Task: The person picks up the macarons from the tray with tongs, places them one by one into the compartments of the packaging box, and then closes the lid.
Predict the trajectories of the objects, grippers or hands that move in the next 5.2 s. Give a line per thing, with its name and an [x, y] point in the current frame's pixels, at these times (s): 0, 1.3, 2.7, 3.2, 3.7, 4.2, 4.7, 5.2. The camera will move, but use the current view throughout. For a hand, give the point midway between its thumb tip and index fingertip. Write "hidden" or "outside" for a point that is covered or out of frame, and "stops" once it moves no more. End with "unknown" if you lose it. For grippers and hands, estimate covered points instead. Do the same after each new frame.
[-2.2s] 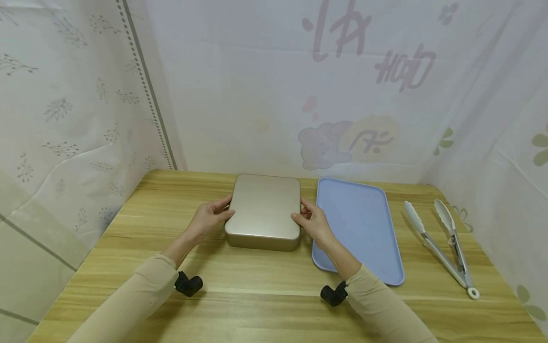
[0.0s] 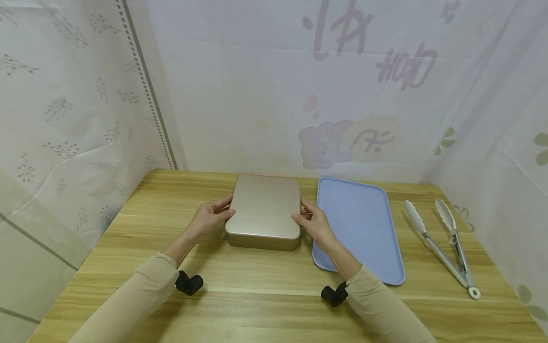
left hand: [225, 204] [219, 196] [233, 179] stops
right hand: [290, 207] [298, 197] [292, 187] stops

